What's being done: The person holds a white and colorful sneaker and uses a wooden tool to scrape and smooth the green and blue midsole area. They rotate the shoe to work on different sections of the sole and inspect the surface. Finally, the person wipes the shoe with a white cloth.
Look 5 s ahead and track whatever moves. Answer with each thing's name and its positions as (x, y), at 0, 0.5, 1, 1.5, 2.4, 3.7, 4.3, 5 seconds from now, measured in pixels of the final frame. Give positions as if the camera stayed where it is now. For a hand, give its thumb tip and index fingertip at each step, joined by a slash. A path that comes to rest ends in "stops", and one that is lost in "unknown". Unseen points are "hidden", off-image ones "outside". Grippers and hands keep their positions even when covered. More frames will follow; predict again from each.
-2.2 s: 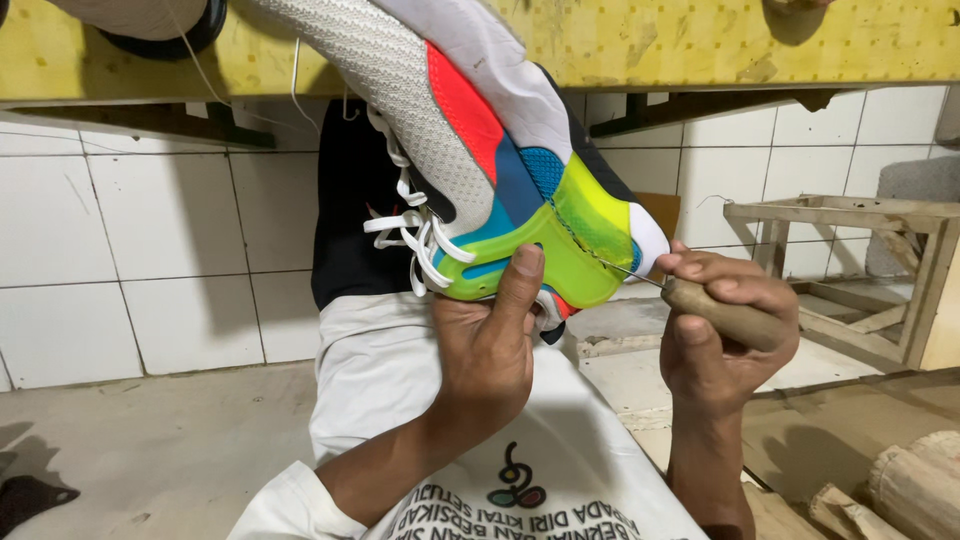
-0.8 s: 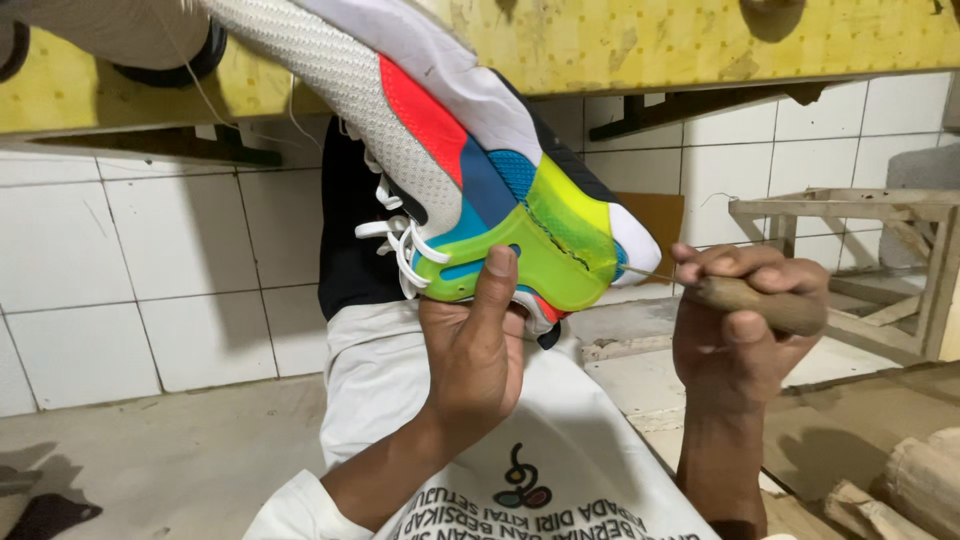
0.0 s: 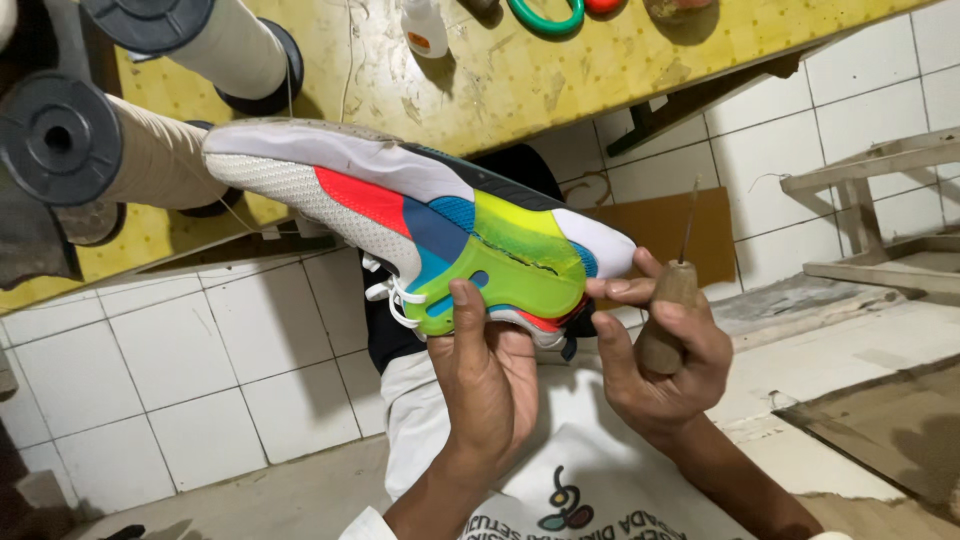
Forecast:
white and multicolored sneaker: (427, 228) (421, 232) (413, 232) (406, 230) (386, 230) (357, 239) (367, 236) (357, 219)
wooden-handled awl: (669, 300) (629, 334) (637, 323) (670, 302) outside outside (653, 313) (571, 294)
left hand: (459, 293)/(448, 237) (410, 296)/(442, 231) (510, 329)/(484, 265) (526, 325)/(474, 257) (453, 336)/(408, 233) (452, 318)/(427, 228) (464, 300)/(448, 210) (416, 267)/(422, 181)
right hand: (608, 323)/(664, 317) (579, 350)/(615, 379) (574, 334)/(626, 364) (608, 317)/(675, 331) outside outside/(933, 170) (676, 378)/(695, 294) (565, 347)/(570, 278)

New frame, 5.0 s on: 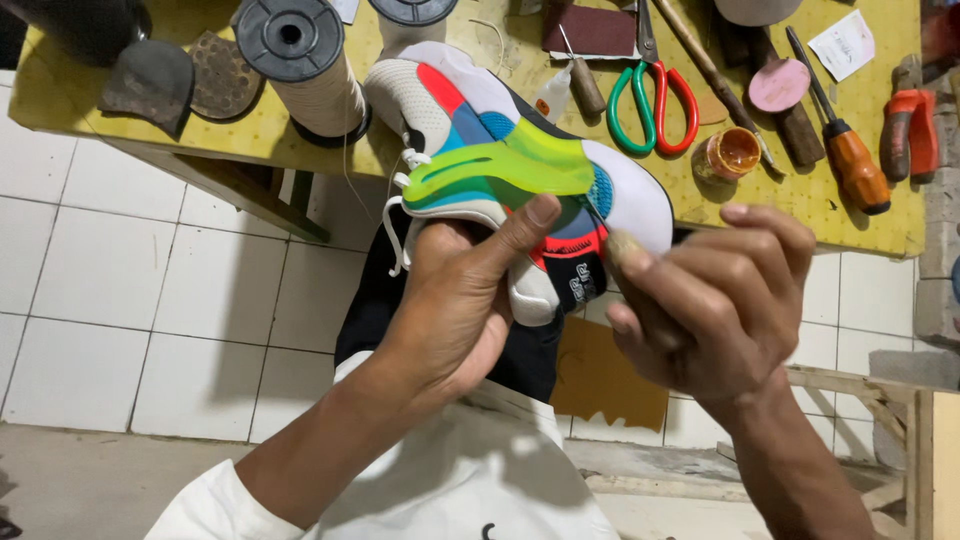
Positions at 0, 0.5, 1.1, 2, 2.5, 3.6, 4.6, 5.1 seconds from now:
wooden-handled awl: (636, 278) (635, 264) (643, 286) (626, 285) (637, 288) (678, 295) (814, 161) (798, 182)
left hand: (548, 212)/(549, 175) (541, 212)/(534, 167) (548, 214)/(538, 176) (526, 214)/(524, 166) (526, 214)/(518, 156) (544, 219)/(536, 198) (543, 213)/(529, 163) (542, 211)/(531, 162)
right hand: (617, 314)/(638, 268) (620, 298)/(637, 253) (626, 328)/(649, 291) (613, 324)/(622, 279) (624, 329)/(632, 275) (665, 337)/(676, 292) (833, 154)/(803, 169) outside

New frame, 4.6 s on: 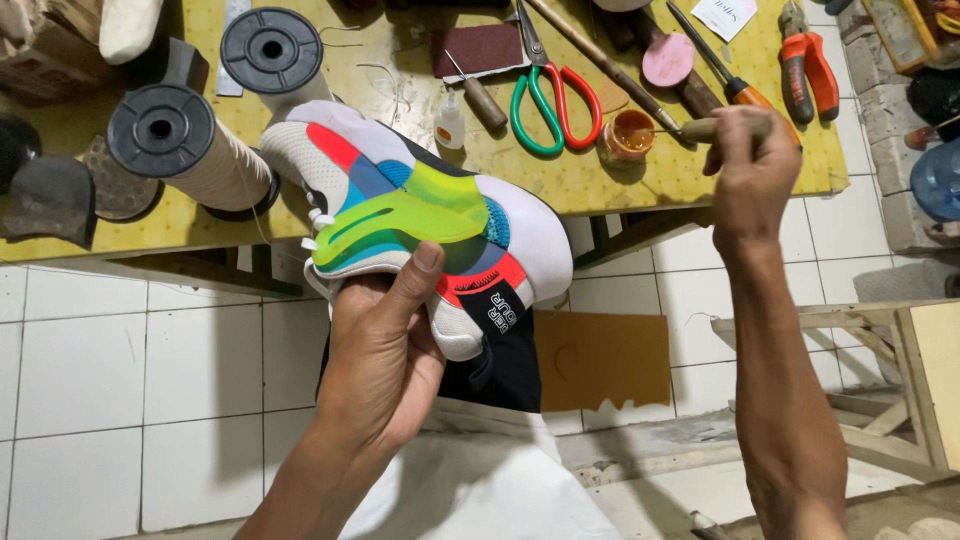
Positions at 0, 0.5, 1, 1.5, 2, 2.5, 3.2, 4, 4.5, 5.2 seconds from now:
white and multicolored sneaker: (413, 213) (409, 215) (410, 209) (408, 208) (406, 208) (406, 209) (408, 217) (429, 268) stops
wooden-handled awl: (713, 129) (694, 156) (668, 193) (631, 246) (589, 263) (576, 248) (601, 228) (592, 372) (598, 364) (597, 360)
left hand: (432, 253)/(425, 199) (430, 251)/(427, 197) (433, 241)/(433, 193) (447, 235)/(448, 217) (450, 232)/(460, 223) (445, 231)/(452, 219) (459, 258)/(463, 243) (480, 339)/(456, 292) stops
right hand: (727, 119)/(705, 138) (904, 59)/(880, 58) unknown

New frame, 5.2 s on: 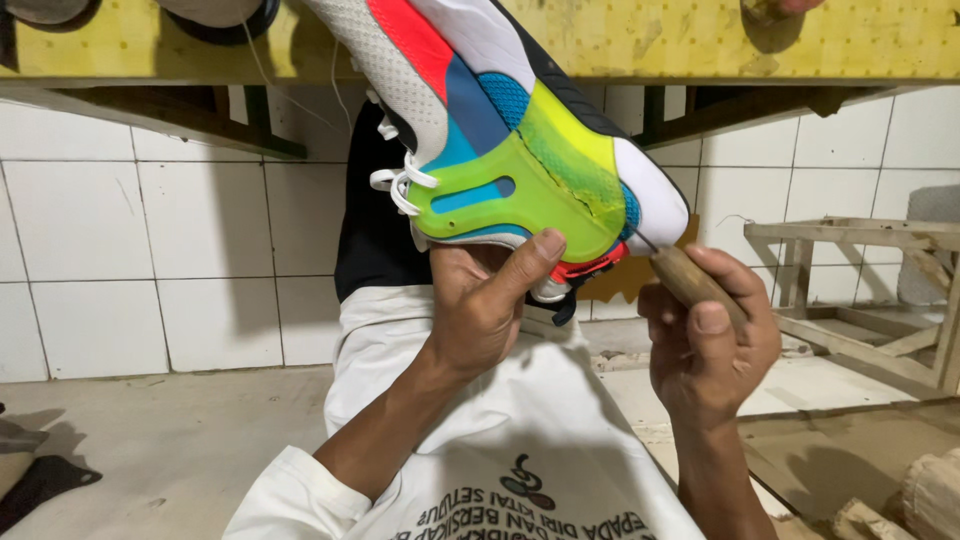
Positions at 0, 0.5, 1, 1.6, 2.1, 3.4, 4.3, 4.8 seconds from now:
wooden-handled awl: (687, 282) (684, 278) (691, 287) (707, 269) hidden (691, 283) (669, 296) (802, 317)
left hand: (560, 243)/(538, 174) (562, 243)/(539, 177) (562, 242)/(540, 174) (561, 239)/(530, 165) (536, 244)/(507, 162) (548, 245)/(516, 166) (570, 232)/(527, 151) (570, 233)/(534, 157)
right hand: (710, 314)/(697, 265) (707, 313)/(697, 263) (719, 318)/(702, 274) (737, 300)/(709, 258) outside/(942, 351) (721, 316)/(707, 272) (659, 326)/(690, 301) (817, 336)/(826, 298)

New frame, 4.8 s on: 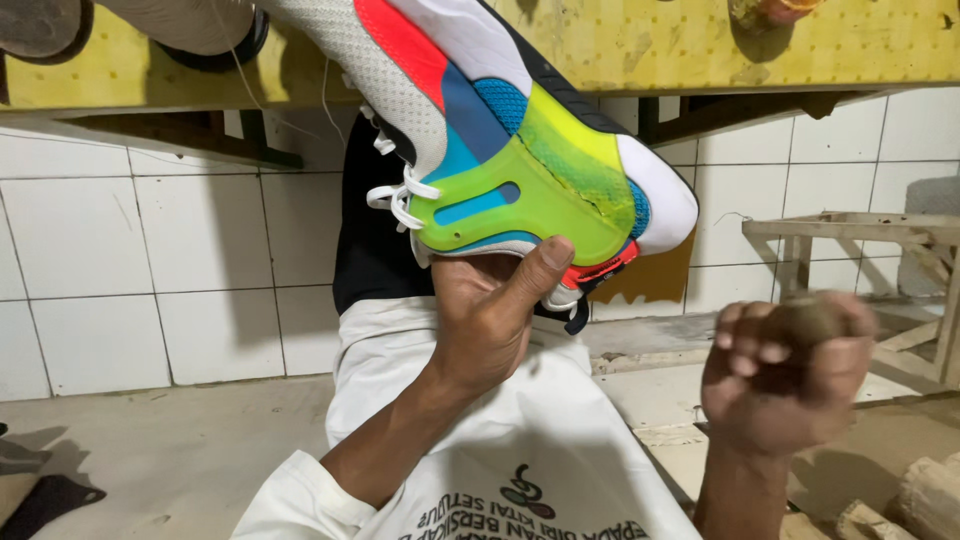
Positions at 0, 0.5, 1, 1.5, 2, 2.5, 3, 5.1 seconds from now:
white and multicolored sneaker: (498, 138) (503, 137) (503, 137) (465, 125) (432, 72) (476, 123) (478, 148) (439, 173)
wooden-handled awl: (802, 322) (776, 143) (742, 115) outside outside outside hidden outside
left hand: (566, 249)/(527, 173) (581, 246)/(549, 172) (581, 246)/(556, 177) (527, 258)/(518, 208) (451, 222)/(468, 174) (456, 242)/(482, 197) (437, 247)/(464, 187) (352, 203)/(406, 156)
right hand: (818, 341)/(826, 303) (677, 233)/(821, 144) (661, 205)/(796, 117) outside (934, 10)/outside (922, 12)/outside (882, 160)/(874, 147) (572, 307)/(569, 319)

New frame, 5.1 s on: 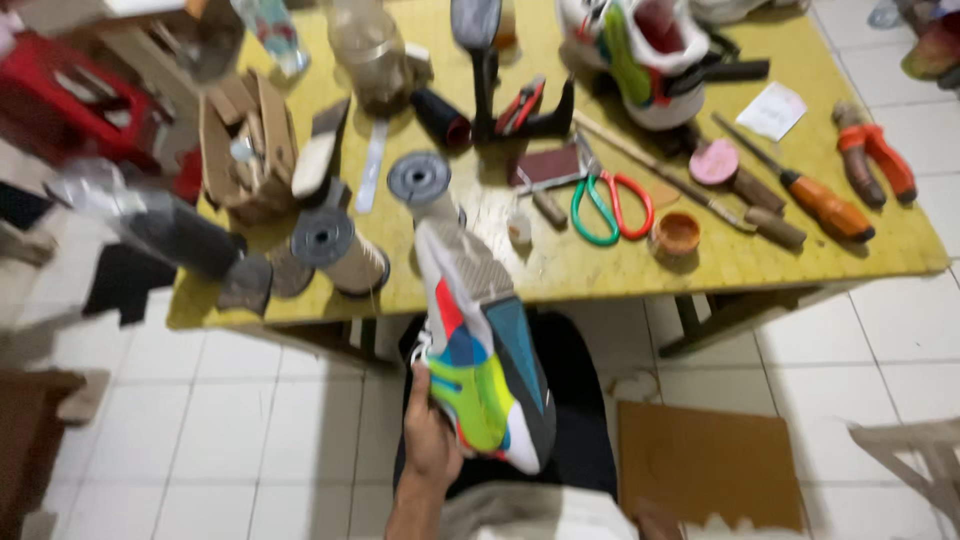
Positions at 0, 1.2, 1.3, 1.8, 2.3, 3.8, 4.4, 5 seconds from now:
white and multicolored sneaker: (480, 353) (475, 433) (483, 441) (488, 432) (449, 433) (433, 430) (446, 446) (452, 455)
left hand: (422, 370)/(461, 342) (441, 446)/(473, 446) (441, 451)/(468, 451) (455, 440)/(484, 446) (410, 478)/(424, 472) (446, 463)/(418, 505) (455, 475)/(471, 462) (455, 477)/(474, 463)
right hand: (639, 505)/(639, 521) (541, 359)/(537, 346) (538, 362)/(533, 349) (546, 369)/(544, 355) (539, 378)/(534, 375) (507, 457)/(494, 442) (484, 441)/(480, 398) (479, 460)/(479, 416)

